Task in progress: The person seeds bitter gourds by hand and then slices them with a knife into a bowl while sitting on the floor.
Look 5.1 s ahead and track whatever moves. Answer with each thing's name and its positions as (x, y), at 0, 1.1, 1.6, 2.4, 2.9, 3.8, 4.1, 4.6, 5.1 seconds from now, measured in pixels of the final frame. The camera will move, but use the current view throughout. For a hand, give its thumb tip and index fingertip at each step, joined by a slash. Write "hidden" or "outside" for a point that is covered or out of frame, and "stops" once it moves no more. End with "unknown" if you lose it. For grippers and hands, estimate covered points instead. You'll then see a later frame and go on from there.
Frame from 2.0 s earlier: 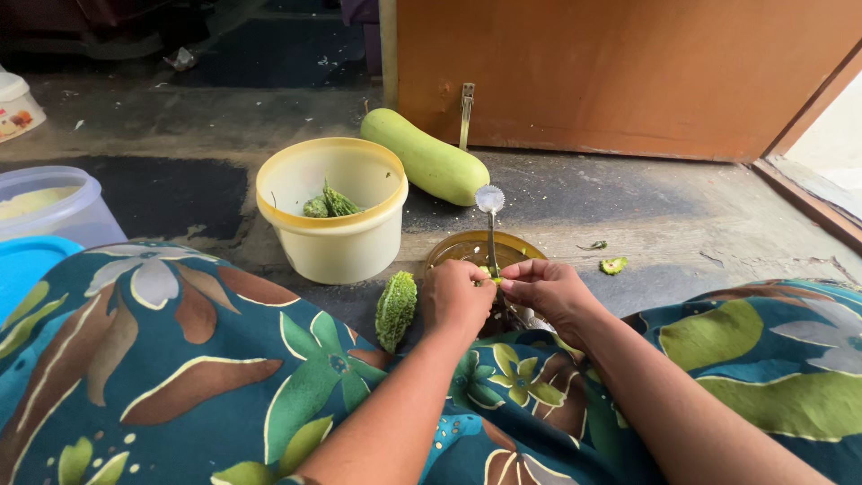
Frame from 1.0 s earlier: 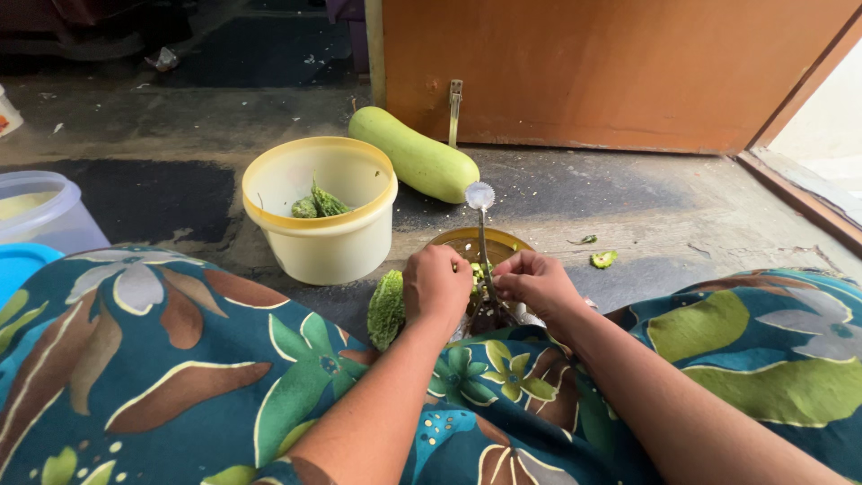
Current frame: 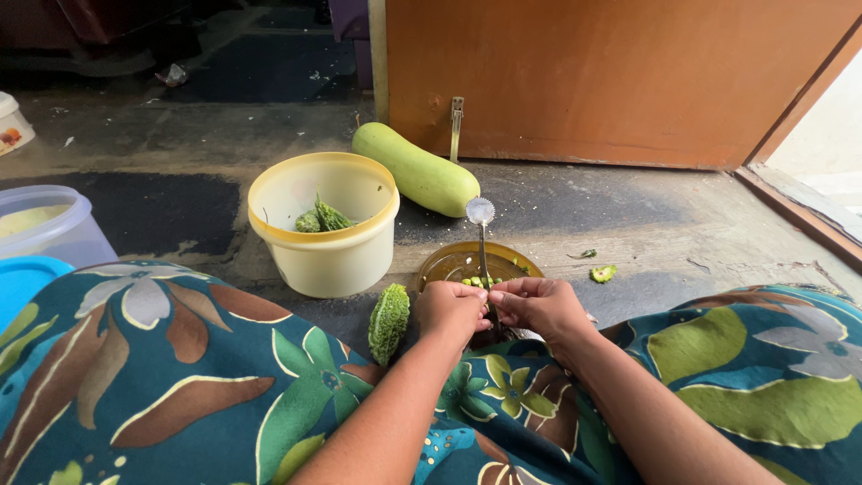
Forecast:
left hand: (483, 292)/(486, 295) (489, 290)/(489, 290) (491, 289)/(486, 280) (485, 282)/(480, 286) (479, 279)/(482, 277) (484, 280)/(485, 288) (473, 278)/(477, 275) (486, 286)/(489, 284) (487, 285)/(488, 285)
right hand: (497, 295)/(493, 292) (499, 291)/(499, 293) (504, 287)/(501, 278) (493, 283)/(495, 287) (511, 271)/(506, 269) (494, 279)/(493, 286) (503, 272)/(497, 273) (498, 288)/(496, 286) (496, 286)/(494, 282)

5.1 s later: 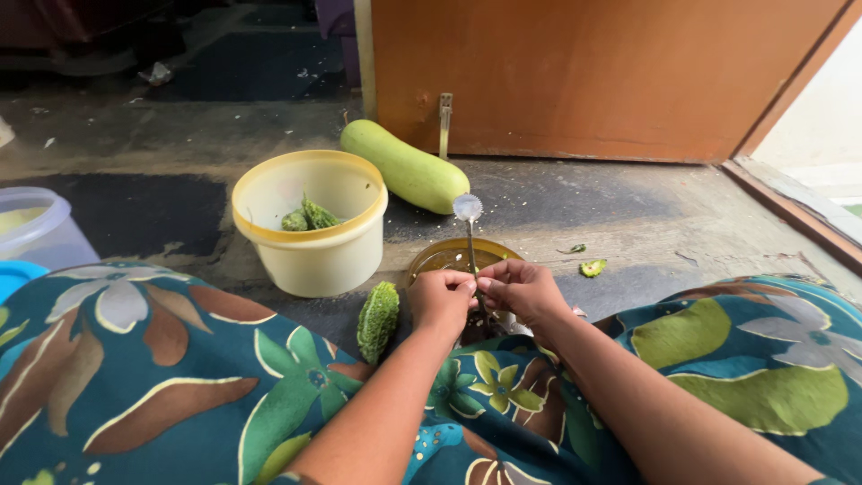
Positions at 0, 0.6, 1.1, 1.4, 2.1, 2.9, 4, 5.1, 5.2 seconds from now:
small bitter gourd slices: (477, 284) hidden hidden hidden hidden (471, 263) (469, 274) stops
left hand: (474, 281)/(475, 280) (455, 280)/(459, 268) (446, 279)/(451, 272) (448, 283)/(453, 280) (455, 271)/(455, 263) (468, 268)/(474, 270) (474, 277)/(477, 269) (467, 280)/(468, 271) (471, 283)/(470, 268)
right hand: (483, 281)/(481, 277) (502, 275)/(494, 261) (503, 293)/(505, 291) (513, 284)/(512, 280) (491, 293)/(504, 306) (482, 274)/(483, 271) (476, 281)/(481, 266) (497, 276)/(493, 266) (495, 276)/(492, 267)

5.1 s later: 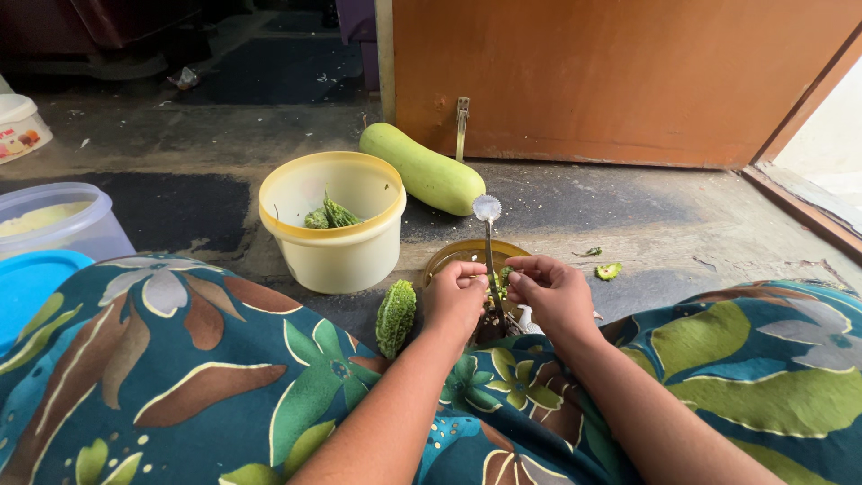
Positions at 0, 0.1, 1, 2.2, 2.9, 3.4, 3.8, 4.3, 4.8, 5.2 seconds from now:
left hand: (484, 279)/(485, 271) (488, 282)/(487, 268) (492, 295)/(489, 273) (492, 287)/(493, 288) (490, 278)/(487, 281) (492, 285)/(487, 291) (494, 288)/(489, 282) (491, 283)/(485, 284) (501, 277)/(488, 286) (483, 292)/(478, 292)
right hand: (514, 276)/(510, 266) (512, 276)/(508, 267) (508, 289)/(499, 282) (501, 288)/(495, 281) (499, 277)/(493, 275) (501, 287)/(501, 296) (500, 284)/(498, 285) (501, 281)/(500, 291) (499, 281)/(505, 291) (501, 287)/(498, 285)

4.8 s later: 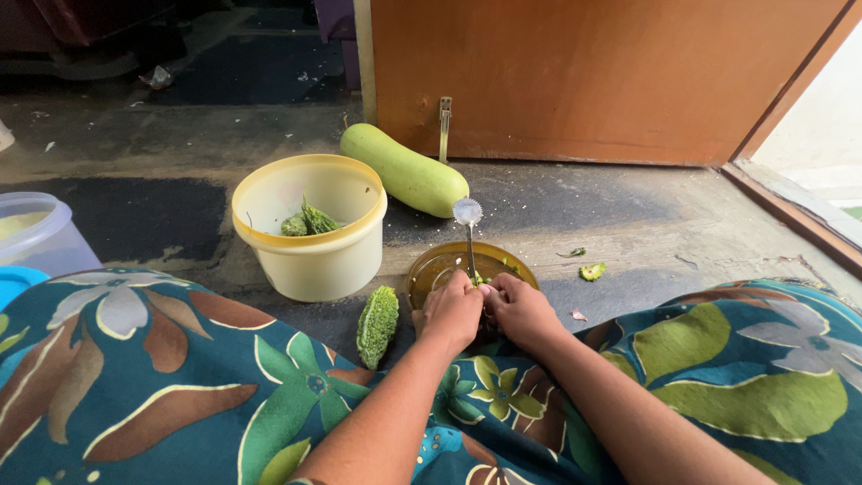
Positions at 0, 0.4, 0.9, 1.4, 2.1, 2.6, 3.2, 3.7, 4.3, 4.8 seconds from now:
small bitter gourd slices: (478, 283) (473, 289) (465, 289) (467, 292) (454, 294) (480, 287) (479, 291) (478, 289) (473, 286) (449, 292)
left hand: (483, 285)/(470, 294) (465, 300)/(461, 300) (450, 282)/(462, 278) (482, 295)/(474, 290) (466, 297)/(466, 290) (470, 286)/(472, 282) (478, 299)/(477, 294) (472, 292)/(470, 293) (463, 295)/(455, 295) (428, 267)/(452, 272)
right hand: (481, 289)/(487, 299) (484, 295)/(481, 293) (504, 279)/(495, 278) (491, 297)/(486, 286) (490, 296)/(488, 290) (496, 280)/(490, 277) (489, 294)/(485, 290) (487, 290)/(487, 294) (494, 300)/(494, 295) (475, 294)/(472, 278)

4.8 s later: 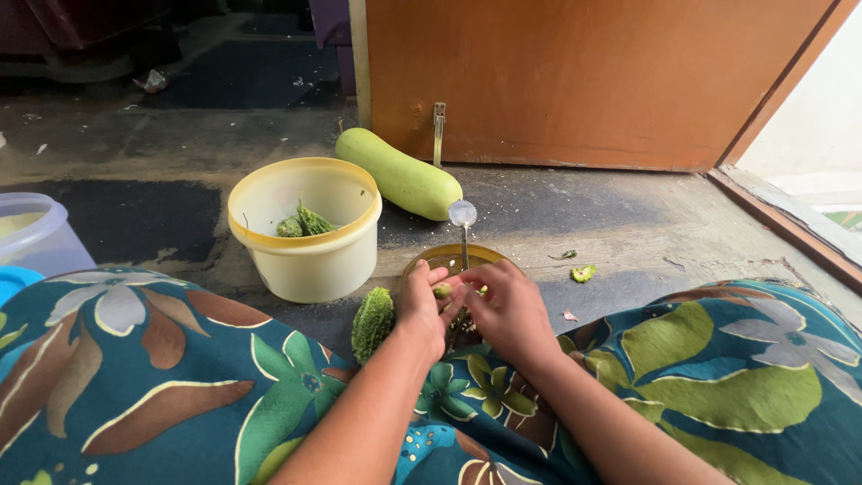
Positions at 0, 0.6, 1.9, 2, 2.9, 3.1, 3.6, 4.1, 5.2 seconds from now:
small bitter gourd slices: (442, 291) (473, 282) (469, 289) (468, 290) (470, 292) (471, 288) (471, 287) (466, 294) (473, 294)
left hand: (421, 266)/(445, 272) (469, 281)/(468, 276) (469, 296)/(469, 294) (468, 295)/(468, 292) (463, 289)/(462, 294) (473, 289)/(463, 302) (477, 289)/(466, 305) (471, 306)/(462, 306) (471, 292)/(470, 289)
right hand: (467, 292)/(464, 277) (482, 287)/(484, 275) (478, 294)/(476, 286) (479, 295)/(479, 286) (475, 286)/(480, 297) (476, 288)/(480, 301) (477, 285)/(477, 296) (474, 293)/(484, 305) (482, 292)/(479, 287)

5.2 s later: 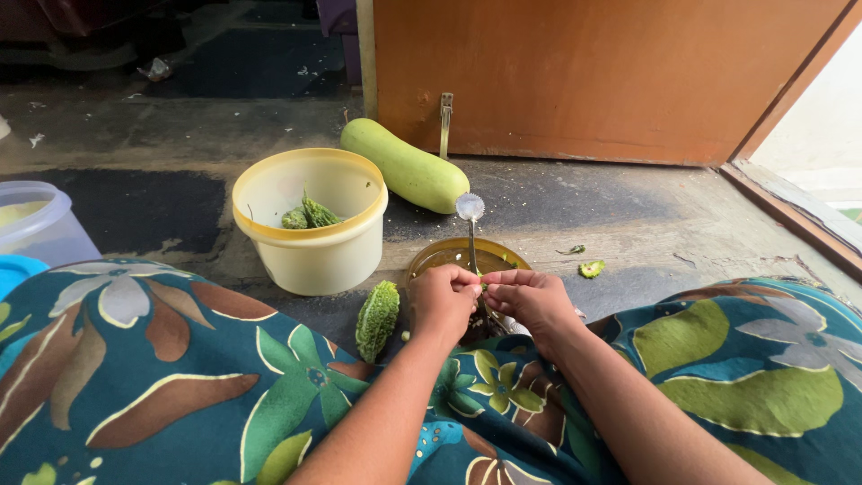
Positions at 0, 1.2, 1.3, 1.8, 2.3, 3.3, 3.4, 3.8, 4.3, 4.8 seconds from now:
large bumpy bitter gourd: (377, 319) (377, 319) (377, 319) (377, 319) (377, 319) (383, 292) (409, 283) (445, 265) (486, 261) (467, 266)
left hand: (480, 285)/(480, 282) (479, 279)/(479, 283) (479, 278)/(478, 282) (477, 289)/(479, 295) (473, 287)/(473, 283) (401, 290)/(356, 290) (419, 267)/(390, 266) (420, 238)/(442, 238) (477, 276)/(472, 225) (440, 247)/(442, 251)
right hand: (491, 285)/(488, 281) (489, 280)/(487, 280) (489, 280)/(487, 280) (492, 290)/(492, 293) (492, 291)/(489, 285) (528, 269)/(524, 264) (528, 258)/(524, 254) (476, 275)/(485, 264) (484, 297)/(505, 251) (497, 277)/(497, 256)

